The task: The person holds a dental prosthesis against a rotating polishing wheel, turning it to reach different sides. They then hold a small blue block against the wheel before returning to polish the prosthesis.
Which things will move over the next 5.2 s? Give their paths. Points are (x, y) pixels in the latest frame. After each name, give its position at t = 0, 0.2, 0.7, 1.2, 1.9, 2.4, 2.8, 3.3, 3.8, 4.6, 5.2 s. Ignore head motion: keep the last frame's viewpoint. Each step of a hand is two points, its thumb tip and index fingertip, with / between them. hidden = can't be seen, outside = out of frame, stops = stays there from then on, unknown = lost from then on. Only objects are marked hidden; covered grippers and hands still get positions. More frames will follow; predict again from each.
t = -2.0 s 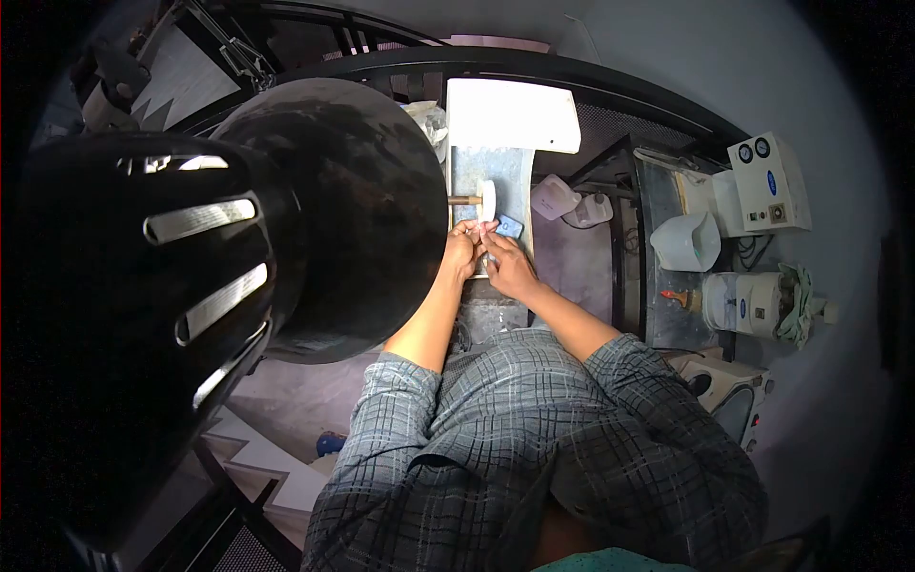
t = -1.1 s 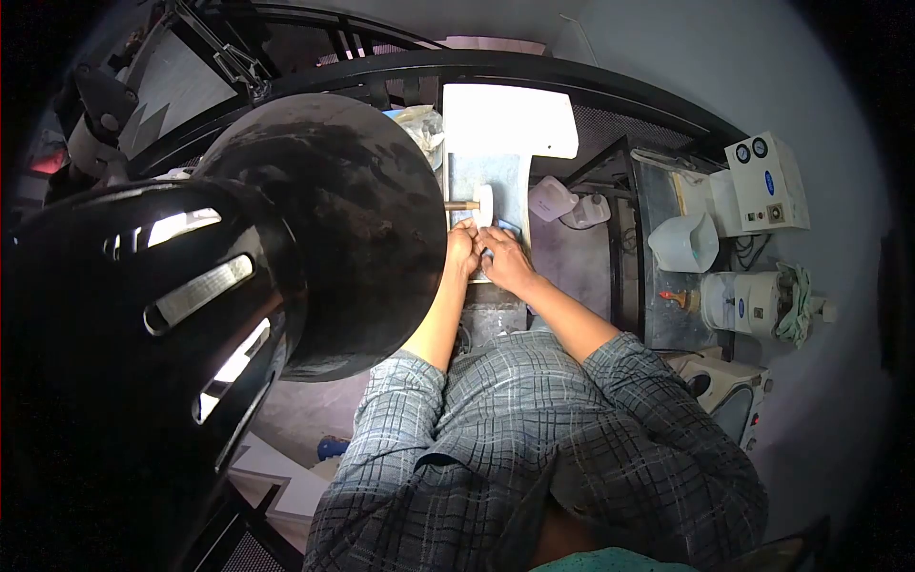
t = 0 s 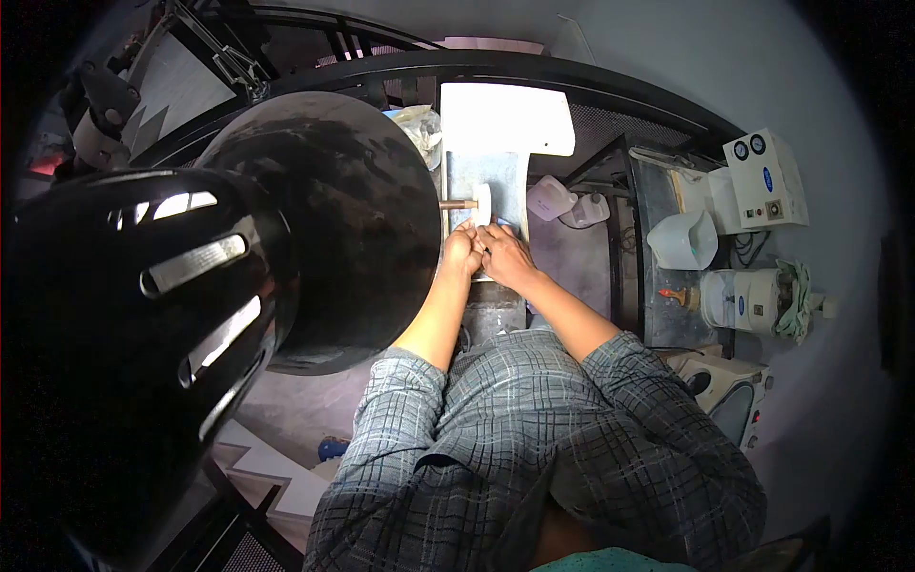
pink dental prosthesis: (475, 225) (470, 224) (460, 245) (448, 259) (433, 260) (440, 269) (461, 286) (477, 330) (473, 323) (466, 308) (463, 311)
left hand: (472, 222)/(481, 212) (469, 223)/(476, 213) (455, 248)/(455, 240) (435, 263)/(431, 246) (421, 267)/(428, 253) (433, 273)/(433, 258) (449, 287)/(447, 270) (448, 325)/(453, 314) (457, 322)/(454, 307) (446, 309)/(438, 292) (449, 311)/(443, 297)
right hand: (490, 248)/(481, 229) (487, 250)/(477, 229) (480, 261)/(474, 250) (475, 270)/(468, 261) (461, 264)/(459, 251) (465, 275)/(461, 259) (489, 284)/(485, 273) (506, 331)/(497, 320) (500, 320)/(501, 314) (490, 305)/(491, 289) (496, 312)/(493, 296)

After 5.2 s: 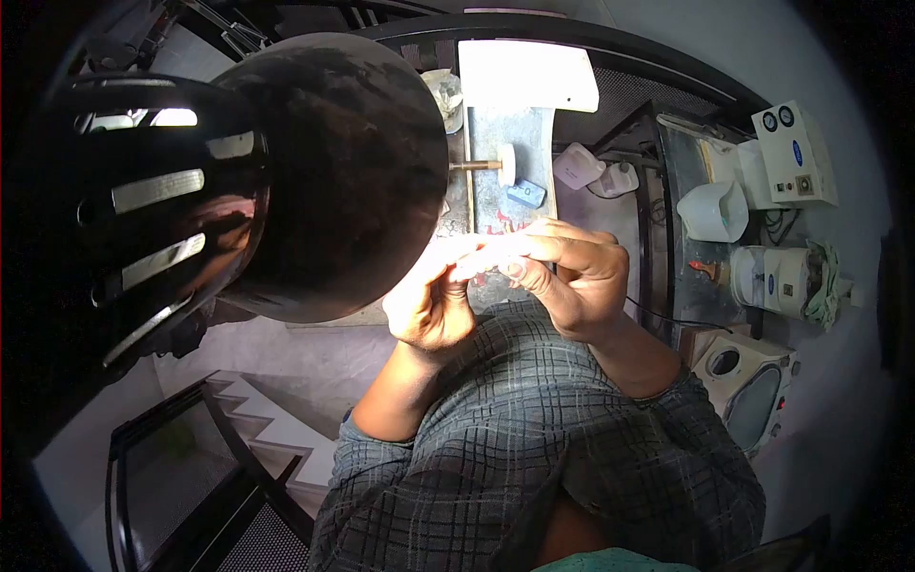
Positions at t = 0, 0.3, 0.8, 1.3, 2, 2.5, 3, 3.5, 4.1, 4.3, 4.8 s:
pink dental prosthesis: (480, 259) (485, 247) (500, 230) (511, 224) (511, 233) (501, 205) (501, 192) stops
left hand: (465, 259)/(458, 244) (469, 249)/(461, 229) (491, 249)/(480, 211) (498, 242)/(503, 211) (504, 239)/(500, 216) (495, 203)/(499, 201) (495, 184)/(500, 192) stops
right hand: (516, 261)/(513, 243) (511, 266)/(507, 239) (519, 251)/(523, 237) (535, 234)/(536, 215) (529, 235)/(520, 233) (512, 202)/(505, 201) (507, 189)/(505, 188) stops

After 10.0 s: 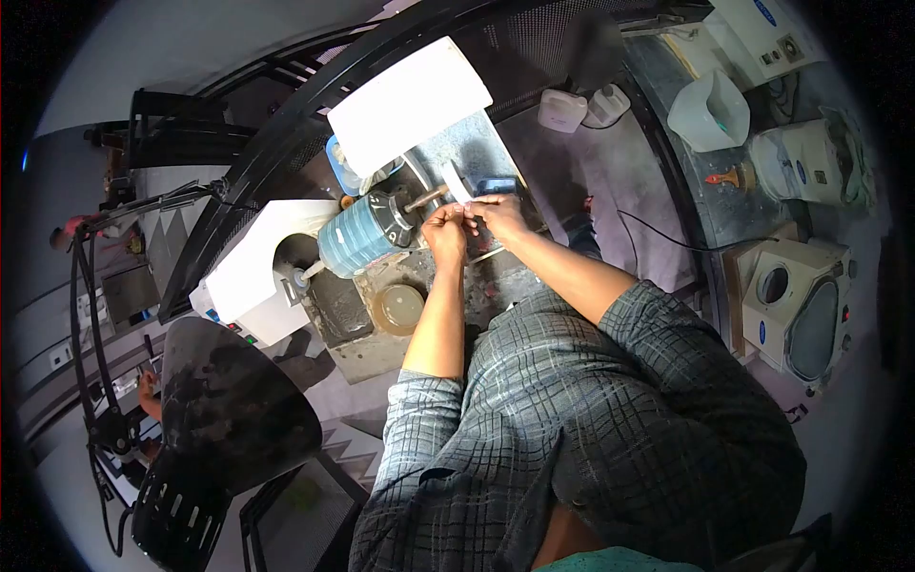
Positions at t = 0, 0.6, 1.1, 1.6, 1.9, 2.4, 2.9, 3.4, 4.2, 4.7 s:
pink dental prosthesis: (466, 209) (464, 207) (466, 206) (467, 208) (467, 207) (464, 208) (426, 254) (409, 300) (457, 276) (473, 242)
left hand: (458, 204)/(465, 203) (460, 200)/(468, 203) (461, 202)/(466, 202) (459, 198)/(465, 200) (460, 202)/(467, 202) (458, 203)/(464, 203) (421, 254)/(425, 247) (407, 298)/(410, 289) (390, 304)/(389, 300) (461, 237)/(467, 237)
right hand: (467, 201)/(464, 200) (469, 198)/(469, 198) (467, 199)/(468, 199) (463, 202)/(464, 200) (465, 201)/(465, 201) (465, 202)/(465, 202) (435, 248)/(432, 247) (424, 297)/(420, 290) (461, 280)/(458, 273) (473, 242)/(471, 238)

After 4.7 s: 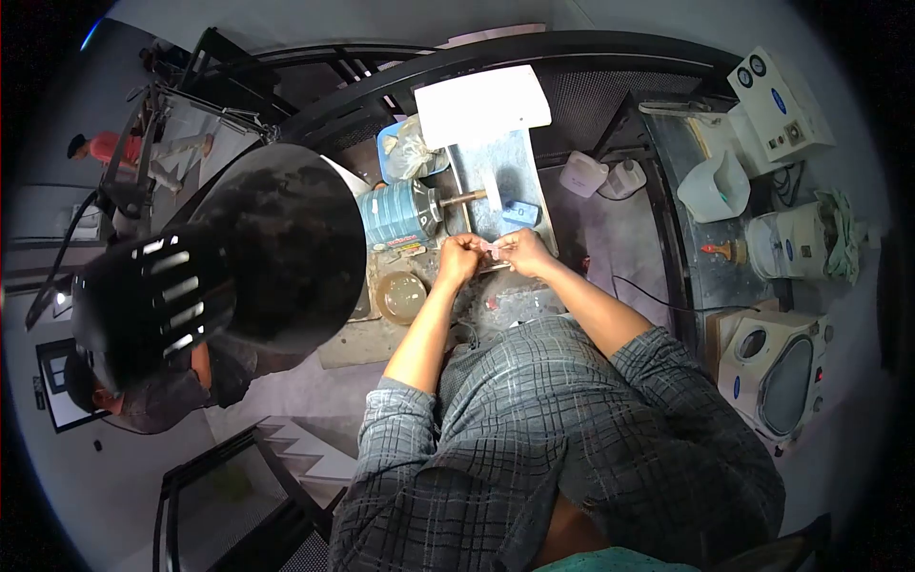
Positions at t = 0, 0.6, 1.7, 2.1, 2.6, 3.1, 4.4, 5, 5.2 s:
pink dental prosthesis: (492, 249) (497, 218) (496, 217) (493, 218) (495, 218) (494, 228) (494, 217) stops
left hand: (482, 242)/(488, 243) (493, 213)/(499, 212) (493, 213)/(498, 210) (492, 212)/(495, 208) (491, 213)/(494, 209) (495, 221)/(498, 225) (484, 207)/(489, 209) stops
right hand: (493, 248)/(491, 246) (502, 212)/(501, 219) (499, 210)/(497, 219) (498, 210)/(497, 218) (497, 210)/(495, 217) (501, 227)/(500, 221) (500, 213)/(499, 220) stops

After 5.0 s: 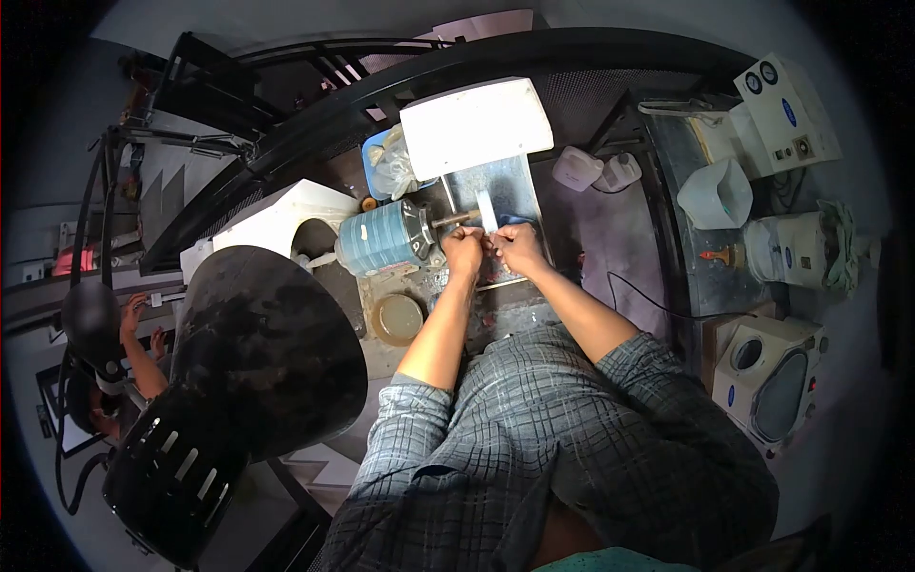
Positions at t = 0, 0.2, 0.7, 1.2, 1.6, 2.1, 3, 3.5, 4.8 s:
pink dental prosthesis: (488, 237) (490, 237) (489, 236) (484, 237) (486, 237) (439, 262) (423, 312) (497, 252) (484, 234)
left hand: (479, 226)/(483, 229) (480, 228)/(486, 231) (481, 226)/(483, 231) (475, 229)/(481, 230) (478, 228)/(482, 228) (430, 269)/(426, 262) (416, 314)/(415, 304) (489, 240)/(489, 238) (478, 227)/(479, 224)
right hand: (491, 231)/(489, 238) (492, 230)/(490, 238) (491, 232)/(487, 236) (491, 232)/(488, 243) (489, 232)/(489, 243) (459, 259)/(449, 247) (443, 319)/(436, 304) (502, 246)/(496, 246) (487, 234)/(483, 237)

